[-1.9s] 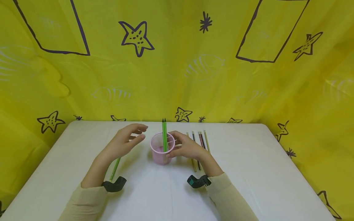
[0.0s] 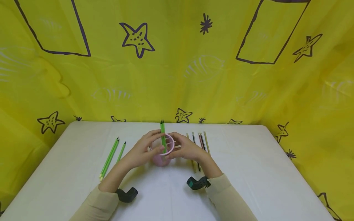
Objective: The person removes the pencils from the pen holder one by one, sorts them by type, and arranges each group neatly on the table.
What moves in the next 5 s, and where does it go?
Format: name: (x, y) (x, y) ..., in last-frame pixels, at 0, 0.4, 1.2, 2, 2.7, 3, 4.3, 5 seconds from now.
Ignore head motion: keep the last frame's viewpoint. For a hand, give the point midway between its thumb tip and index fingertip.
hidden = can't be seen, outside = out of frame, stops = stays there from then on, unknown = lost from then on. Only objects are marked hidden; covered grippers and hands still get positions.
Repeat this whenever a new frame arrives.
green pencil: (163, 138) (161, 137) (156, 133) (150, 126) (140, 123) (138, 124) (138, 140) (130, 149)
left hand: (168, 142) (166, 140) (161, 134) (153, 127) (143, 120) (142, 120) (140, 130) (135, 138)

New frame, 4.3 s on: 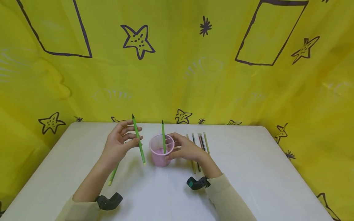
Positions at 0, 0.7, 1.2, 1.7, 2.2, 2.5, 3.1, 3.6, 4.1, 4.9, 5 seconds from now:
green pencil: (139, 140) (130, 149) (131, 154) (130, 158) (127, 161) (126, 162) (120, 162) (118, 164) (121, 165) stops
green pencil: (117, 166) (117, 166) (117, 166) (117, 166) (117, 166) (117, 163) (114, 163) (112, 164) (113, 159) stops
left hand: (141, 131) (135, 138) (137, 144) (136, 147) (135, 150) (135, 152) (127, 153) (125, 154) (122, 153) (138, 144) (141, 143)

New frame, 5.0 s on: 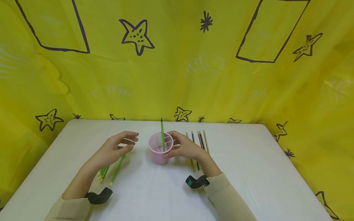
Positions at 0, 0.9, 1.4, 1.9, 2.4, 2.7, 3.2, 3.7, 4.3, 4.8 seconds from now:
green pencil: (163, 136) (163, 136) (163, 136) (162, 136) (160, 135) (157, 133) (149, 126) (141, 123) (134, 134) (115, 147)
left hand: (140, 141) (154, 127) (165, 132) (166, 131) (163, 130) (160, 126) (151, 120) (142, 115) (137, 123) (122, 133)

